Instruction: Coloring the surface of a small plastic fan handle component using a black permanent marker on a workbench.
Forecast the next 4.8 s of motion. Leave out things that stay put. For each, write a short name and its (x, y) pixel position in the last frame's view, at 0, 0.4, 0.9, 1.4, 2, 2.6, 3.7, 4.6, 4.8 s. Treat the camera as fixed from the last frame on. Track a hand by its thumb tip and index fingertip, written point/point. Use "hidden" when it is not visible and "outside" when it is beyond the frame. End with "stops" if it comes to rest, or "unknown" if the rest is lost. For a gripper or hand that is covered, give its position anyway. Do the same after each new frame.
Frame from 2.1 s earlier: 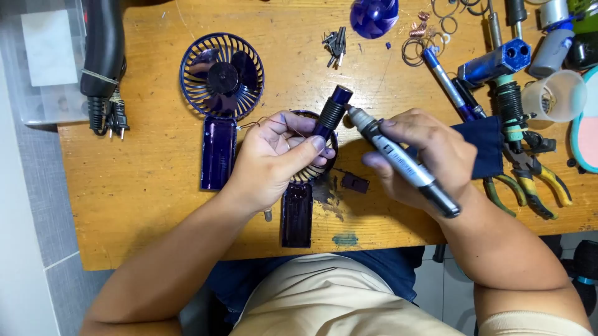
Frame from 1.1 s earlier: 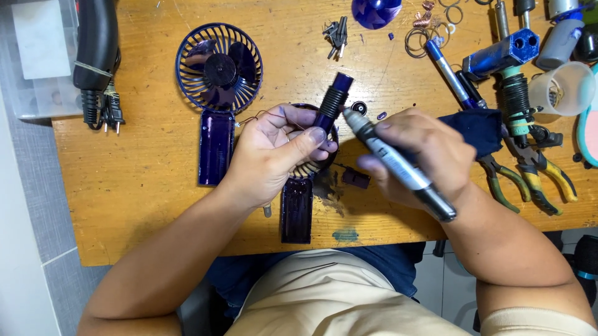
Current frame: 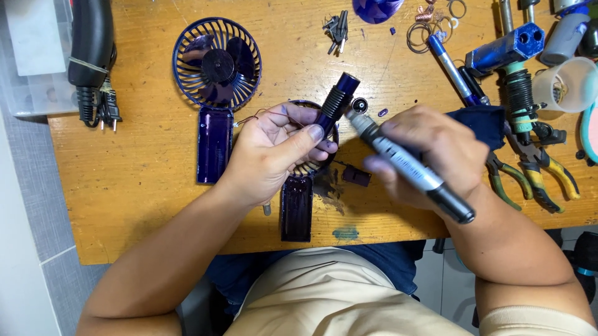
black and silver permanent marker: (409, 165) (417, 164) (417, 162) (409, 165) (397, 179) (403, 177) (402, 181) (422, 174) (418, 173)
right hand: (376, 157)/(386, 144) (377, 158)/(394, 139) (372, 152)/(396, 126) (368, 156)/(389, 136) (352, 179)/(373, 154) (358, 174)/(378, 145) (355, 180)/(376, 151) (379, 168)/(403, 138) (374, 165)/(398, 141)

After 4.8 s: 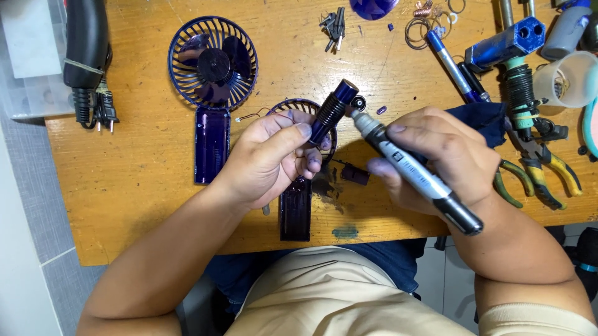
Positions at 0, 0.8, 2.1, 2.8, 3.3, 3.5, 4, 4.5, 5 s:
black and silver permanent marker: (417, 171) (412, 171) (416, 168) (444, 98) (434, 101) (442, 101) (451, 104) (486, 143) (435, 175)
purple ribbed cylindrical fan part: (331, 111) (333, 111) (334, 108) (348, 128) (351, 135) (357, 136) (363, 137) (342, 111) (342, 110)
left hand: (307, 129)/(316, 125) (310, 129)/(316, 125) (312, 130)/(314, 120) (315, 139)/(327, 139) (315, 140)/(328, 148) (309, 130)/(335, 167) (324, 160)/(330, 131) (319, 141)/(329, 138) (325, 146)/(331, 140)
right hand: (371, 163)/(396, 139) (368, 164)/(395, 134) (372, 157)/(396, 135) (395, 119)/(420, 70) (389, 124)/(405, 75) (396, 125)/(419, 79) (404, 127)/(430, 83) (446, 145)/(465, 88) (390, 154)/(404, 128)

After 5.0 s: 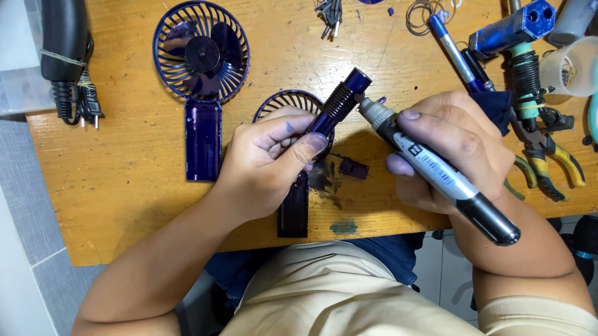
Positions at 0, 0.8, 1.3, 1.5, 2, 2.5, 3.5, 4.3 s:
black and silver permanent marker: (437, 171) (423, 176) (432, 170) (423, 173) (409, 189) (421, 191) stops
left hand: (321, 140)/(328, 134) (322, 139)/(327, 129) (320, 138)/(328, 128) (321, 139)/(327, 128) (318, 134)/(325, 142) (317, 135)/(325, 146) (311, 132)/(320, 147) (316, 134)/(320, 150)
right hand: (390, 149)/(405, 121) (378, 159)/(393, 138) (386, 152)/(402, 122) (374, 156)/(392, 124) (359, 176)/(372, 151) (373, 177)/(384, 150) (371, 175)/(385, 154) (367, 178)/(380, 150)

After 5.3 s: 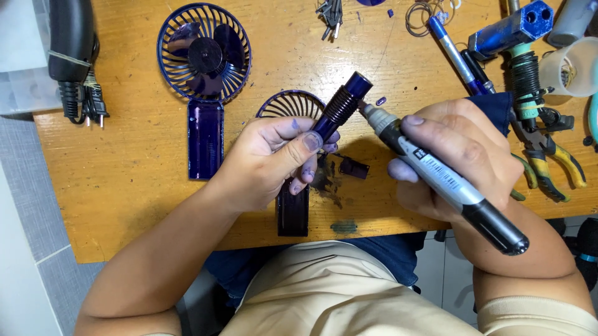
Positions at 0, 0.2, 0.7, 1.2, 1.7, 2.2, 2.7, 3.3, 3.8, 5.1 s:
black and silver permanent marker: (442, 177) (442, 177) (432, 182) (425, 193) (440, 183) (433, 185) (419, 192) (431, 181) (435, 191) (410, 179)
left hand: (318, 137)/(333, 147) (318, 137)/(332, 147) (311, 140)/(329, 146) (311, 140)/(328, 152) (314, 141)/(332, 153) (314, 142)/(330, 151) (311, 139)/(325, 152) (308, 137)/(330, 150) (308, 135)/(330, 151) (307, 128)/(328, 142)
right hand: (397, 161)/(409, 126) (394, 157)/(409, 126) (383, 166)/(401, 133) (375, 176)/(394, 152) (395, 162)/(407, 135) (385, 172)/(402, 136) (369, 182)/(388, 148) (386, 169)/(400, 145) (383, 177)/(400, 151) (370, 169)/(377, 147)

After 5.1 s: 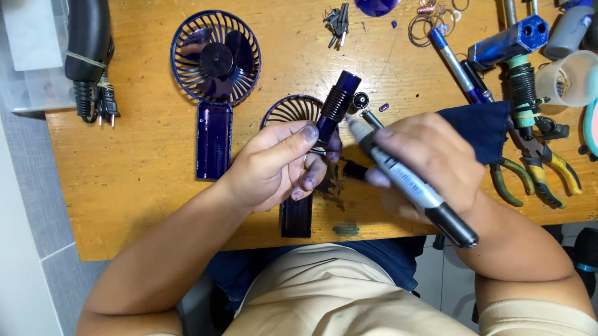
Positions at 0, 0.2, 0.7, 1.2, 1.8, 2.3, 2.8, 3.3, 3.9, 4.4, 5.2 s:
black and silver permanent marker: (411, 180) (412, 182) (428, 188) (426, 187) (415, 196) (419, 198) (413, 196) (416, 190) (414, 190) (411, 199) (414, 200)
purple ribbed cylindrical fan part: (336, 105) (338, 107) (341, 113) (342, 112) (339, 112) (339, 118) (336, 116) (331, 116) (330, 118) (336, 116) (344, 114)
dark blue cloth: (477, 128) (477, 128) (477, 128) (477, 128) (477, 128) (477, 128) (442, 98) (449, 94) stops
left hand: (313, 131)/(333, 145) (314, 133)/(332, 146) (316, 136)/(334, 154) (318, 139)/(333, 151) (313, 135)/(331, 157) (309, 138)/(335, 160) (307, 134)/(329, 159) (304, 129)/(317, 159) (302, 129)/(309, 162) (307, 133)/(328, 160) (317, 139)/(330, 154)
right hand: (373, 170)/(379, 150) (372, 174)/(382, 147) (380, 179)/(389, 146) (378, 171)/(387, 146) (370, 187)/(381, 156) (373, 193)/(383, 158) (365, 189)/(377, 157) (373, 180)/(384, 159) (366, 182)/(379, 159) (366, 186)/(378, 162) (366, 188)/(380, 162)

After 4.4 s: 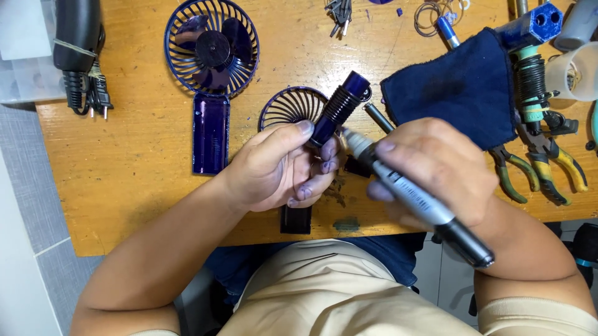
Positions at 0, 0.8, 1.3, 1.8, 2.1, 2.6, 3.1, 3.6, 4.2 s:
black and silver permanent marker: (417, 197) (420, 198) (449, 182) (444, 181) (454, 177) (440, 111) (442, 100) (443, 172) (432, 172)
purple ribbed cylindrical fan part: (339, 108) (347, 107) (345, 111) (343, 114) (345, 113) (348, 136) (361, 124) (344, 96) (345, 101)
left hand: (308, 126)/(330, 155) (319, 133)/(332, 148) (319, 132)/(334, 155) (318, 130)/(335, 154) (319, 136)/(334, 154) (310, 137)/(318, 173) (335, 151)/(347, 134) (321, 126)/(333, 119) (329, 135)/(328, 120)
right hand: (370, 182)/(383, 158) (370, 185)/(385, 158) (403, 164)/(417, 139) (395, 165)/(411, 134) (400, 162)/(418, 128) (400, 141)/(413, 80) (397, 114)/(417, 70) (393, 164)/(413, 128) (378, 145)/(411, 130)

